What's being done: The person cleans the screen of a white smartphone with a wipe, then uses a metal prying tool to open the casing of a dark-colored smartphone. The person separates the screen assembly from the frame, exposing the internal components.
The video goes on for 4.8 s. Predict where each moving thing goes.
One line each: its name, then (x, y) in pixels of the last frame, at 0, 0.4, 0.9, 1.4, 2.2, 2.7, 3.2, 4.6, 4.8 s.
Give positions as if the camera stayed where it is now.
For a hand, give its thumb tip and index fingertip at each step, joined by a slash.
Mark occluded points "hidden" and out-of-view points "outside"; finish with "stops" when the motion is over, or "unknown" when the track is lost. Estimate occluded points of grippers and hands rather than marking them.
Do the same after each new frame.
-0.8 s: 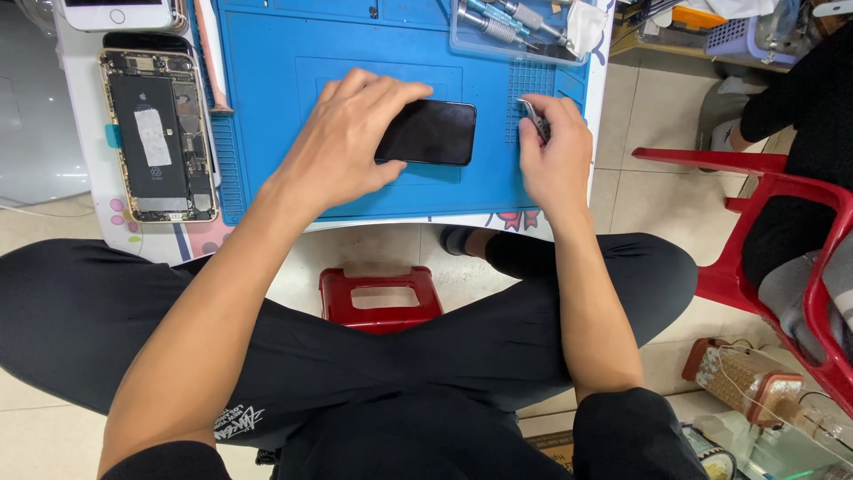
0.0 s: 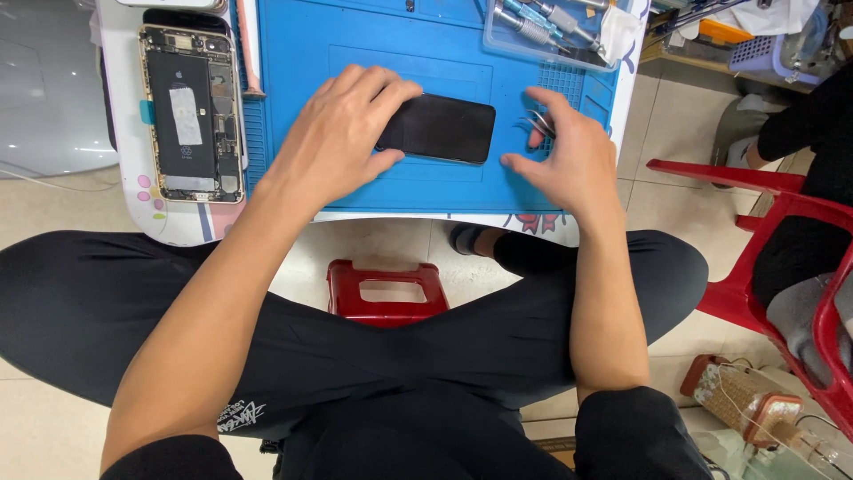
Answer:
black phone screen assembly: (439, 128) (428, 126) (431, 126) (434, 127) (434, 130) (432, 128) (437, 125) (454, 92) (453, 95)
curved metal tweezers: (542, 125) (471, 122) (475, 120) (486, 112) (482, 125) (477, 122) (504, 117) (445, 132) (443, 130)
left hand: (394, 154)/(411, 92) (382, 150)/(403, 92) (377, 148)/(401, 91) (379, 148)/(406, 88) (384, 156)/(411, 84) (387, 153)/(407, 78) (401, 143)/(409, 84) (409, 81)/(404, 78) (410, 87)/(405, 81)
right hand: (505, 158)/(525, 92) (445, 159)/(454, 95) (461, 165)/(459, 94) (470, 168)/(463, 100) (473, 173)/(465, 100) (464, 171)/(464, 102) (472, 161)/(472, 103) (446, 133)/(442, 129) (445, 131)/(440, 124)

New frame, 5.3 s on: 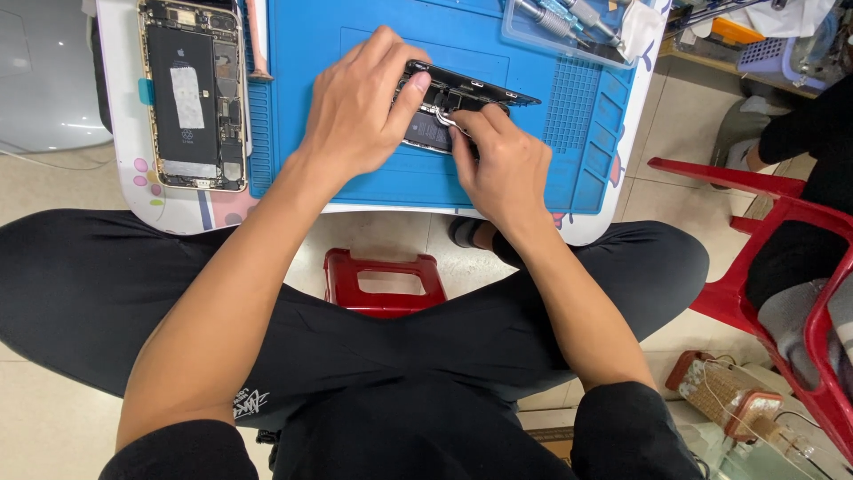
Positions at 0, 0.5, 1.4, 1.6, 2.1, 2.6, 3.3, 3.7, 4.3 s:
black phone screen assembly: (473, 84) (475, 82) (475, 83) (474, 83) (476, 81) (477, 80) (531, 57) (475, 50) (387, 21)
dark smartphone body: (440, 124) (440, 124) (440, 124) (440, 124) (440, 124) (440, 124) (457, 126) (445, 129) (445, 129)
curved metal tweezers: (454, 125) (481, 131) (484, 132) (482, 135) (505, 145) (566, 105) (632, 85) (567, 88) (468, 113)
left hand: (422, 72)/(420, 67) (414, 69)/(424, 64) (415, 67)/(422, 63) (415, 67)/(422, 64) (416, 66)/(424, 60) (422, 69)/(433, 57) (432, 155)/(465, 72) (470, 116)/(459, 69) (375, 58)/(382, 27)
right hand: (459, 124)/(454, 117) (476, 130)/(471, 126) (474, 129)/(474, 121) (472, 131)/(473, 123) (491, 141)/(499, 137) (535, 95)/(534, 96) (594, 81)/(607, 112) (536, 91)/(536, 106) (432, 174)/(463, 80)

